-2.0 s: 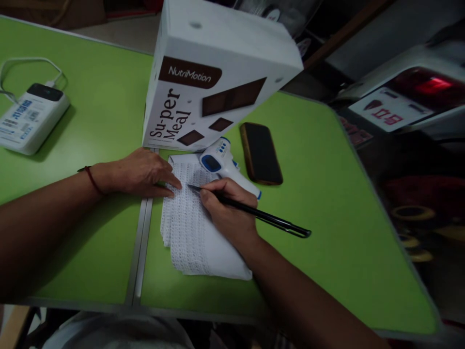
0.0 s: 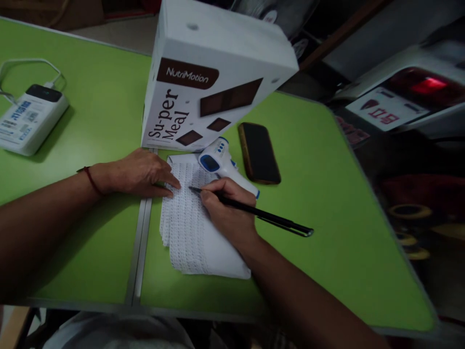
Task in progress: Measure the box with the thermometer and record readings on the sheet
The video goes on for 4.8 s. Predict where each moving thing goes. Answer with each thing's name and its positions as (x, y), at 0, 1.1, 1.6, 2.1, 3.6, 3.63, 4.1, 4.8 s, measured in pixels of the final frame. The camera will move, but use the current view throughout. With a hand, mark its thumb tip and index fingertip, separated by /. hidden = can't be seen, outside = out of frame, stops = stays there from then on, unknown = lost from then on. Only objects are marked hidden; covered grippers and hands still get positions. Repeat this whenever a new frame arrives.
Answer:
black pen: (251, 210) (201, 229) stops
white and blue infrared thermometer: (224, 166) (223, 163) (308, 137) (259, 169) (244, 166) (244, 166) (217, 159) (231, 169)
white NutriMotion Super Meal box: (208, 80) (204, 82) (202, 75) (218, 113) (217, 115) (217, 115) (211, 86) (204, 82)
left hand: (171, 193)/(178, 190) (168, 135)/(164, 83) (170, 136)/(146, 100) (178, 157)/(167, 123) (178, 162)/(169, 121) (179, 162)/(169, 121) (169, 146)/(154, 96) (171, 139)/(140, 72)
right hand: (206, 191)/(204, 196) (218, 179)/(229, 158) (253, 164)/(278, 139) (227, 197)/(212, 196) (216, 192)/(196, 190) (216, 192)/(196, 191) (201, 187)/(204, 160) (188, 210)/(195, 201)

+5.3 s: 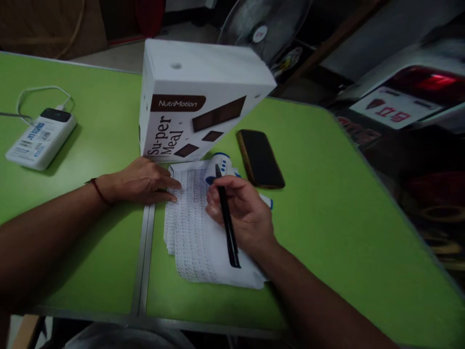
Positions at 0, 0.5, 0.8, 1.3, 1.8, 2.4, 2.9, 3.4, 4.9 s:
black pen: (227, 216) (247, 212) (242, 209) (240, 210) (243, 210) (245, 211) (248, 211) (244, 211) (248, 214)
right hand: (207, 205)/(212, 187) (208, 196)/(205, 192) (207, 195)/(201, 193) (208, 196)/(202, 194) (209, 197)/(203, 195) (211, 196)/(205, 195) stops

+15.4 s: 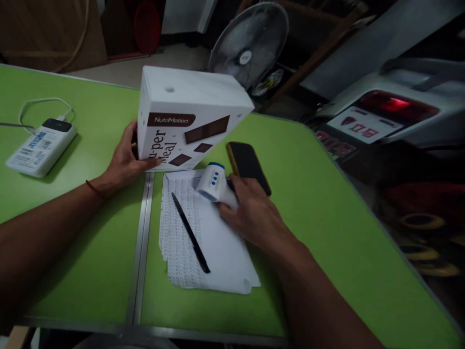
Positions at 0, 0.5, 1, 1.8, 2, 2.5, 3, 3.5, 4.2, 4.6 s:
black pen: (190, 233) (190, 233) (190, 233) (190, 233) (190, 233) (190, 233) (190, 233) (190, 233) (208, 213) (201, 210)
white and blue infrared thermometer: (218, 186) (250, 193) (238, 194) (237, 195) (237, 195) (236, 195) (212, 182) (214, 183) (221, 186) (221, 186)
white NutriMotion Super Meal box: (188, 117) (212, 140) (216, 142) (218, 142) (218, 142) (218, 142) (218, 119) (191, 114) stops
left hand: (162, 161)/(149, 120) (179, 176)/(165, 147) (180, 186)/(169, 146) (179, 189)/(171, 145) (180, 189)/(172, 145) (179, 187)/(177, 146) (173, 166)/(165, 126) (164, 158)/(150, 120) (175, 202)/(171, 193) (172, 206)/(171, 195)
right hand: (217, 199)/(220, 177) (224, 221)/(218, 202) (224, 217)/(206, 208) (225, 220)/(204, 210) (226, 221)/(208, 208) (225, 220)/(207, 201) (205, 209)/(208, 183) (212, 195)/(217, 175) (209, 210)/(188, 197) (203, 212)/(192, 192)

